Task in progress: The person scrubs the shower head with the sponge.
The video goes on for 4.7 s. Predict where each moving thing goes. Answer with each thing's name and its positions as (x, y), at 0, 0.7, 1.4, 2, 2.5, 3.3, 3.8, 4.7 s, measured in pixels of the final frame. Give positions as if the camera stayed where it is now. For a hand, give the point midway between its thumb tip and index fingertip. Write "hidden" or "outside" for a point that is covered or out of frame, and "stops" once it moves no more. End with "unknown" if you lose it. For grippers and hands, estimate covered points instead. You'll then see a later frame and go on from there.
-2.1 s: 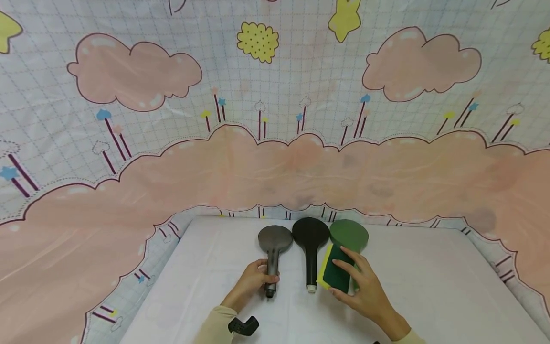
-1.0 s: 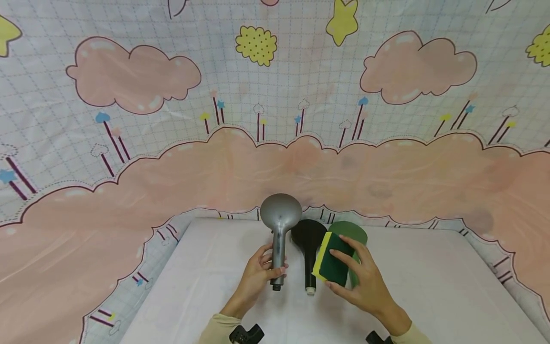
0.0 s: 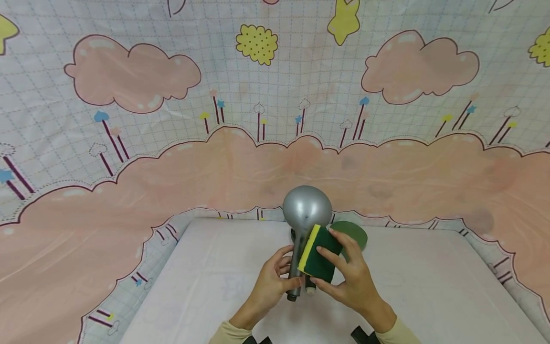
gray shower head: (303, 227) (307, 227) (310, 227) (313, 229) (313, 231) stops
yellow and green sponge: (321, 254) (322, 252) (325, 253) (335, 247) (339, 243) (336, 246) (346, 239) (331, 251)
right hand: (310, 263) (311, 261) (313, 261) (324, 256) (327, 252) (324, 255) (335, 246) (320, 260)

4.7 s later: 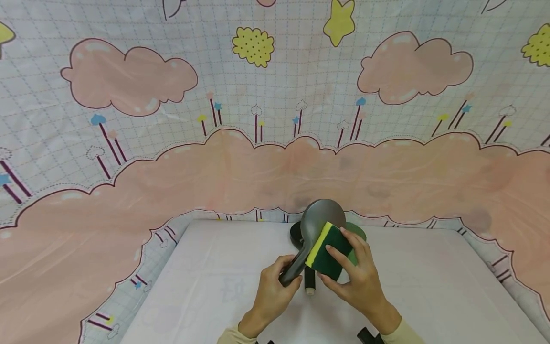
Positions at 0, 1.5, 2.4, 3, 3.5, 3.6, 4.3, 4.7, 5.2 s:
gray shower head: (315, 235) (312, 243) (316, 257) (314, 255) (315, 252) (315, 252) (310, 242) stops
yellow and green sponge: (329, 251) (330, 248) (335, 239) (334, 238) (350, 233) (350, 233) (332, 249) (342, 241) (348, 240)
left hand: (295, 268) (294, 275) (294, 280) (291, 278) (286, 279) (285, 279) (287, 275) stops
right hand: (318, 260) (319, 256) (324, 248) (324, 246) (340, 240) (340, 240) (321, 258) (331, 251) (337, 247)

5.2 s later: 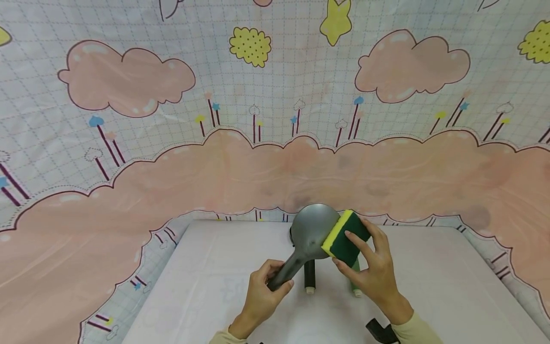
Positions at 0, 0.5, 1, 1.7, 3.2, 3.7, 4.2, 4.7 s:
yellow and green sponge: (346, 239) (334, 242) (335, 241) (343, 236) (344, 243) (353, 245) (357, 233) (347, 236)
left hand: (286, 274) (290, 266) (291, 265) (292, 265) (282, 272) (279, 279) (288, 277) (290, 261)
right hand: (335, 246) (324, 250) (324, 250) (332, 244) (338, 253) (346, 248) (349, 240) (337, 246)

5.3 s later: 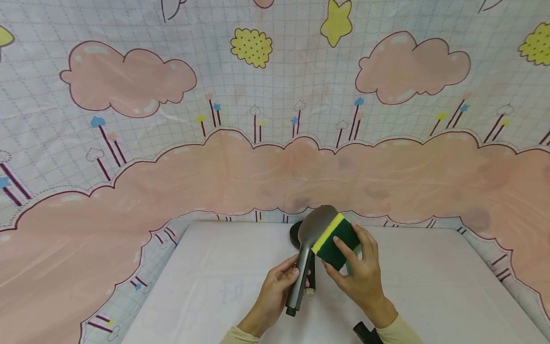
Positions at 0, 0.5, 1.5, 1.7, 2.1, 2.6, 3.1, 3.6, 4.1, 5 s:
gray shower head: (308, 239) (306, 238) (306, 234) (306, 234) (300, 230) (299, 233) (302, 236) (301, 236) (299, 233) (293, 231)
yellow and green sponge: (335, 242) (330, 248) (318, 264) (316, 267) (312, 279) (314, 282) (319, 274) (321, 259) (317, 269) (313, 282)
left hand: (296, 260) (295, 259) (296, 253) (296, 252) (290, 249) (293, 255) (294, 259) (295, 265) (293, 256) (295, 258)
right hand: (324, 250) (318, 256) (308, 272) (306, 276) (304, 290) (305, 294) (307, 285) (310, 270) (306, 280) (303, 293)

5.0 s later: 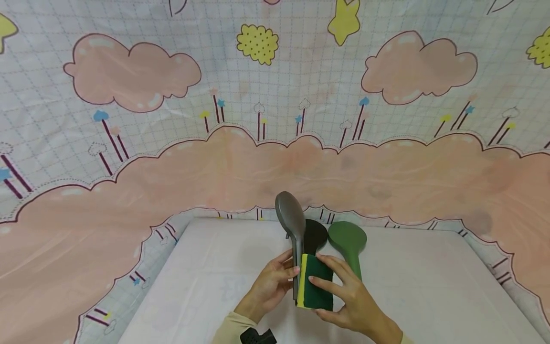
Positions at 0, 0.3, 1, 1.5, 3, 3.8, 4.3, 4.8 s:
gray shower head: (295, 230) (298, 233) (304, 232) (302, 229) (302, 233) (299, 230) (306, 238) (306, 241)
yellow and green sponge: (315, 282) (315, 278) (319, 266) (314, 281) (319, 271) (315, 285) (320, 274) (326, 266)
right hand: (304, 293) (304, 290) (308, 278) (304, 293) (307, 283) (304, 298) (309, 285) (316, 277)

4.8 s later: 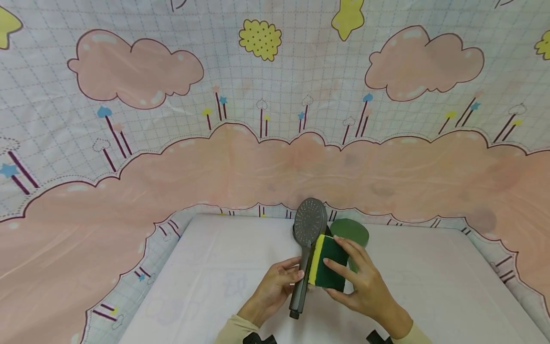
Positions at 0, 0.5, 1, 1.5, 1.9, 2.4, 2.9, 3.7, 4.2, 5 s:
yellow and green sponge: (328, 263) (337, 250) (343, 244) (343, 243) (340, 246) (343, 243) (344, 238) (339, 236) (339, 233) (329, 241)
right hand: (318, 274) (328, 260) (334, 253) (333, 253) (328, 256) (331, 253) (332, 247) (327, 246) (327, 243) (317, 250)

